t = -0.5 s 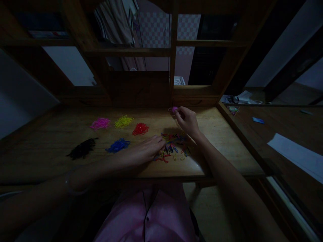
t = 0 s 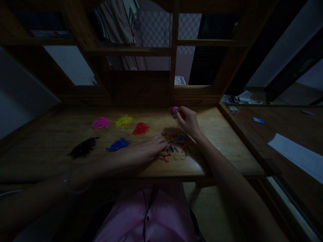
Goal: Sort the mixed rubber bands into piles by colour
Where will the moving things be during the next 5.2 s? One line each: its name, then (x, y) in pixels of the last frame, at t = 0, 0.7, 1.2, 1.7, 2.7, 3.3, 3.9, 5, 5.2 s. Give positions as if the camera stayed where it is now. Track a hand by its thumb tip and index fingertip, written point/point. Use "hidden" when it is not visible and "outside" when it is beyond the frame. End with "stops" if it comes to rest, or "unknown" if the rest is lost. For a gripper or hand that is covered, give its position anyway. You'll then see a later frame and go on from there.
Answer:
pink rubber band: hidden (153, 136) (100, 118) (103, 118) hidden hidden hidden hidden hidden
left hand: (162, 151)/(171, 148) (152, 138)/(155, 139) (102, 118)/(99, 117) (103, 118)/(103, 117) (125, 126)/(124, 125) (166, 137)/(167, 137) (169, 135)/(169, 136) (168, 133)/(171, 134) (167, 132)/(169, 134)

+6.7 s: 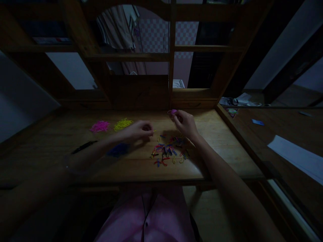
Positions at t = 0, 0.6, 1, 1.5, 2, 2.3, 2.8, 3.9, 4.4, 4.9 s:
yellow rubber band: (154, 134) (125, 122) hidden hidden hidden hidden hidden hidden hidden hidden
blue rubber band: hidden hidden hidden hidden hidden hidden hidden (164, 138) (160, 137) (151, 133)
left hand: (154, 133)/(152, 133) (129, 123)/(127, 120) (159, 140)/(160, 141) (164, 137)/(164, 137) (172, 138)/(172, 139) (170, 143)/(171, 144) (171, 144)/(171, 145) (165, 139)/(165, 140) (163, 134)/(167, 134) (148, 132)/(153, 131)

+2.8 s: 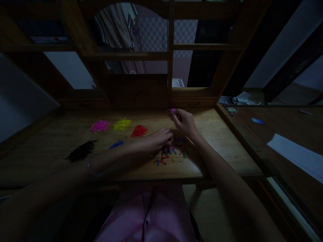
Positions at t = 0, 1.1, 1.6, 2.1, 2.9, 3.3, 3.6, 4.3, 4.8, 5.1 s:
blue rubber band: hidden (164, 137) (159, 136) (151, 132) (122, 127) stops
left hand: (171, 143)/(170, 144) (165, 138)/(164, 139) (162, 134)/(166, 133) (147, 131)/(152, 130) (149, 136)/(153, 134) (165, 148)/(166, 149) (165, 147)/(163, 148) (171, 151)/(170, 151) (169, 145)/(168, 147) (170, 147)/(173, 147)

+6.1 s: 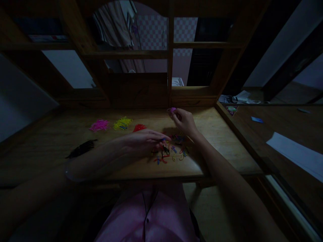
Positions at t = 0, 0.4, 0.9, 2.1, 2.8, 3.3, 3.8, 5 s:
blue rubber band: (164, 140) hidden hidden hidden hidden hidden hidden (111, 111)
left hand: (164, 138)/(169, 140) (131, 121)/(132, 120) (109, 120)/(109, 118) (125, 123)/(125, 123) (124, 127)/(126, 128) (121, 125)/(123, 125) (121, 125)/(123, 126) (113, 114)/(116, 113)

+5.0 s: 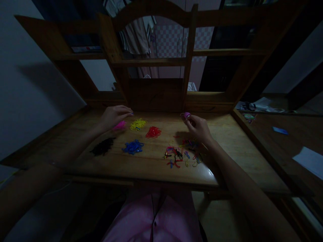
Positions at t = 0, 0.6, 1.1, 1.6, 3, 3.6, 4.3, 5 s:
left hand: (132, 115)/(134, 114) (135, 116)/(135, 123) (134, 114)/(137, 116) unknown

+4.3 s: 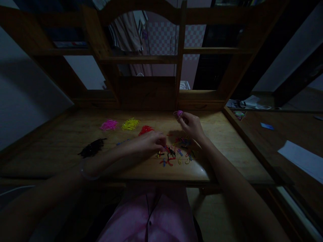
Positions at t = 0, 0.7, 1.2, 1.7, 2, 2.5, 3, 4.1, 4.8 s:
left hand: (165, 149)/(164, 148) (164, 146)/(162, 146) (162, 147)/(162, 146) (162, 142)/(161, 143) (163, 146)/(162, 146) (161, 146)/(159, 146) (164, 142)/(164, 140) (166, 149)/(165, 150) (170, 144)/(169, 145)

